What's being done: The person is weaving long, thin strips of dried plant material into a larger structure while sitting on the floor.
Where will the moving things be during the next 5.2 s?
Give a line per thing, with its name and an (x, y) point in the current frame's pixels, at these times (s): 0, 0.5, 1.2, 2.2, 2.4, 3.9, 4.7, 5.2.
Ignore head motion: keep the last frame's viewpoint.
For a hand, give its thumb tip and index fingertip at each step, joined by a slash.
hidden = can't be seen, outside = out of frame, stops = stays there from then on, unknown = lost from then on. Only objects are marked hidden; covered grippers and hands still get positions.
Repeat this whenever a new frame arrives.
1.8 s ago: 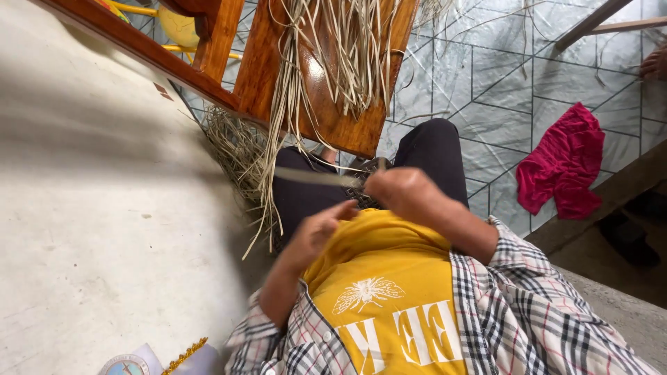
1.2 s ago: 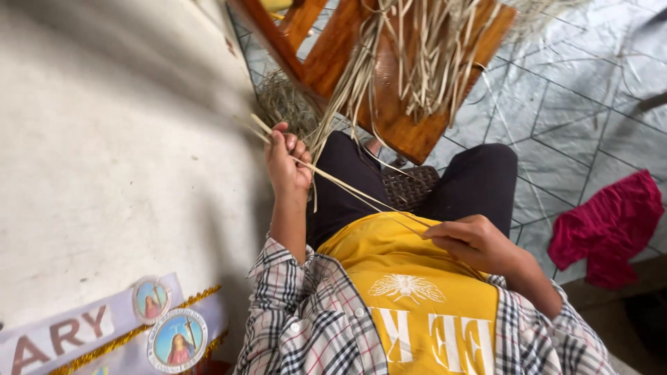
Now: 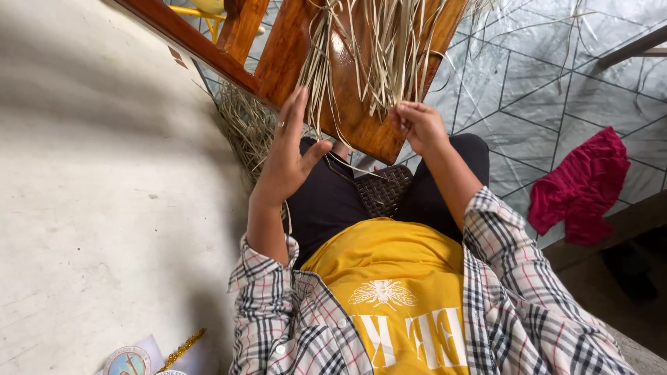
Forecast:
dried leaf strip: hidden hidden hidden hidden hidden (293, 217) (388, 168) (360, 166)
left hand: (330, 144)/(303, 88) (273, 198)/(262, 176) (258, 207)/(261, 201) (279, 194)/(283, 186) (275, 195)/(267, 185) (289, 226)/(294, 229) (328, 219)/(331, 203) (321, 190)/(325, 184)
right hand: (401, 105)/(403, 104) (407, 105)/(419, 98) (376, 173)/(374, 167) (379, 180)/(376, 176) (378, 184)/(375, 179) (349, 181)/(349, 163) (417, 153)/(414, 157) (393, 154)/(386, 151)

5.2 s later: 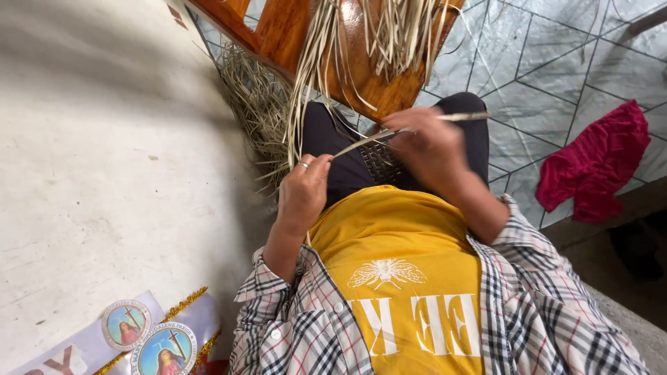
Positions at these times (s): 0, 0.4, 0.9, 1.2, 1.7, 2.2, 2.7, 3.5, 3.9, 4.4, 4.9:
dried leaf strip: (370, 139) (370, 151) (376, 125) (371, 169) (346, 146) (328, 188) (284, 185) (303, 174) (315, 179) (318, 161) (331, 156)
left hand: (328, 164)/(332, 157) (337, 180)/(332, 195) (261, 178)/(263, 185) (354, 179)/(351, 187) (214, 163)/(213, 160) (303, 148)/(321, 133) (183, 145)/(187, 133) (184, 143)/(173, 130) (183, 139)/(176, 123) (168, 129)/(167, 111) (131, 91)/(130, 70)
right hand: (405, 127)/(398, 123) (373, 144)/(376, 147) (501, 83)/(497, 78) (376, 167)/(371, 158) (429, 140)/(429, 144) (361, 219)/(360, 215) (385, 224)/(384, 220) (433, 196)/(428, 194) (457, 217)/(462, 215) (422, 209)/(413, 192) (426, 187)/(422, 184)

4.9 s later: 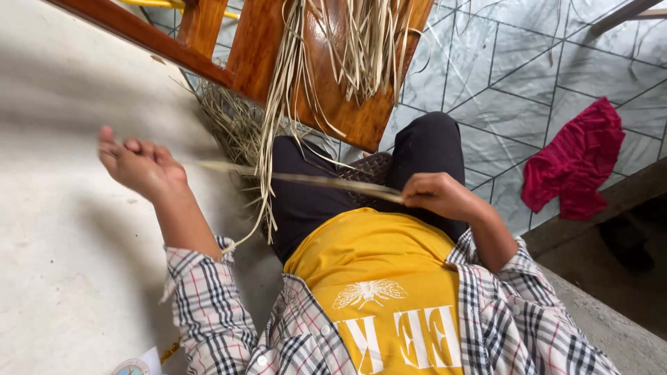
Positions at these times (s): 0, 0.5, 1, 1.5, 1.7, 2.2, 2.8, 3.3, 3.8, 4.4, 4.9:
dried leaf strip: (313, 180) (372, 52) hidden hidden hidden hidden hidden hidden hidden hidden hidden
dried leaf strip: hidden hidden hidden (298, 236) (285, 228) (350, 141) (360, 166) (336, 153) (348, 186) (388, 142) (299, 188)
left hand: (101, 142)/(98, 121) (314, 34)/(288, 5) (266, 194)/(266, 175) (289, 234)/(293, 231) (285, 240)/(285, 232) (252, 225)/(254, 206) (328, 202)/(332, 187) (268, 197)/(269, 196) (314, 193)/(314, 193) (270, 187)/(268, 171) (207, 156)/(217, 152)
right hand: (410, 201)/(406, 199) (379, 75)/(378, 76) (360, 93)/(368, 87) (336, 156)/(332, 145) (310, 237)/(283, 223) (473, 74)/(469, 63) (352, 199)/(343, 189) (394, 125)/(393, 122) (347, 191)/(344, 196) (398, 152)/(391, 145) (384, 213)/(376, 215)

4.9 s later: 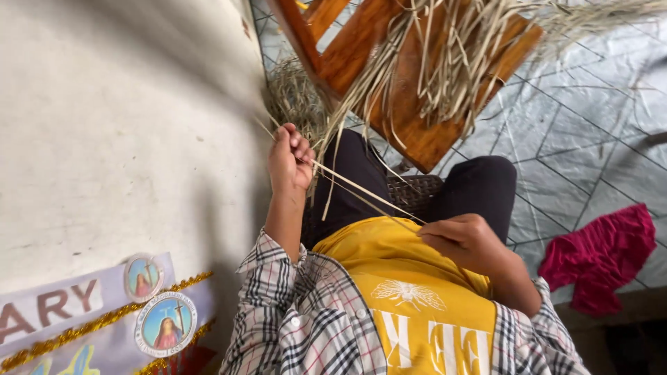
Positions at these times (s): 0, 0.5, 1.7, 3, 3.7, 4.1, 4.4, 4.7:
dried leaf strip: hidden hidden hidden (413, 175) (429, 189) (403, 170) (409, 161) (419, 187)
left hand: (280, 128)/(291, 128) (252, 128)/(259, 130) (319, 177)/(317, 154) (351, 185)/(356, 174) (383, 209)/(377, 210) (289, 185)/(289, 192) (328, 190)/(324, 192) (394, 208)/(389, 209)
right hand: (428, 238)/(420, 236) (460, 257)/(454, 252) (435, 127)/(440, 123) (636, 165)/(632, 154) (398, 194)/(396, 192) (509, 163)/(508, 162) (512, 166)/(506, 154) (410, 205)/(402, 195)

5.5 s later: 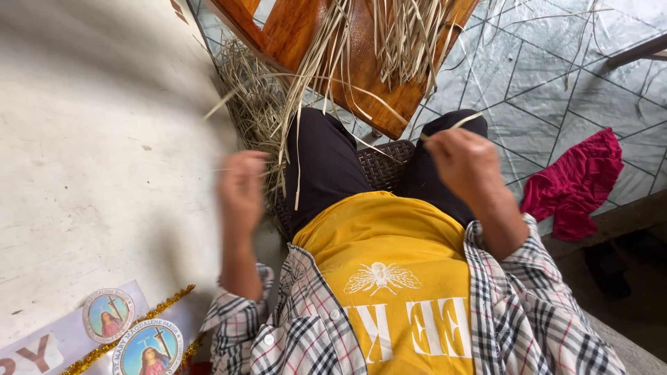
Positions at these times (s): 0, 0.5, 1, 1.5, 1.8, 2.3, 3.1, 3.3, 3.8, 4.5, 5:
dried leaf strip: (360, 91) (283, 181) (294, 184) (309, 189) (277, 106) (423, 43) hidden hidden hidden hidden hidden
dried leaf strip: hidden hidden hidden hidden hidden hidden (354, 143) (370, 154) (431, 100) (400, 123) (391, 141)
left hand: (255, 167)/(257, 157) (183, 149)/(193, 146) (164, 158)/(169, 147) (156, 163)/(154, 151) (72, 87)/(69, 65) (393, 44)/outside (331, 153)/(358, 122) (333, 155)/(346, 133) (343, 163)/(349, 160) (344, 167)/(352, 177) (333, 173)/(336, 184)
right hand: (428, 146)/(429, 146) (393, 203)/(388, 201) (456, 206)/(448, 197) (478, 211)/(471, 208) (448, 146)/(445, 140) (424, 72)/(430, 67) (360, 149)/(361, 151) (400, 170)/(397, 173) (496, 101)/(486, 75) (370, 154)/(368, 147) (363, 160)/(358, 152)

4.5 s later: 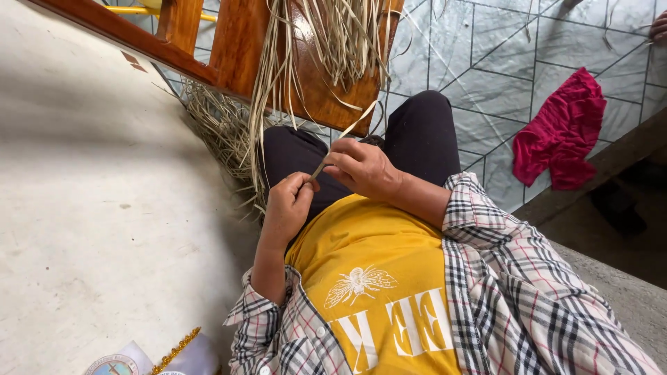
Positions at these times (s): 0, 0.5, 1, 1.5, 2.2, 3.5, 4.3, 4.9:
dried leaf strip: (349, 130) (348, 149) (355, 146) (324, 164) (332, 166) (283, 196) (287, 181) (355, 27)
left hand: (307, 186)/(317, 194) (299, 194)/(306, 203) (310, 185)/(316, 167) (311, 194)/(308, 205) (305, 193)/(303, 199) (198, 160)/(199, 146) (165, 156)/(164, 146) (262, 18)/outside
right hand: (329, 167)/(324, 162) (324, 174)/(317, 168) (325, 172)/(328, 170) (328, 159)/(331, 164) (324, 169)/(318, 167) (346, 235)/(357, 234) (382, 195)/(385, 197) (362, 56)/(368, 52)

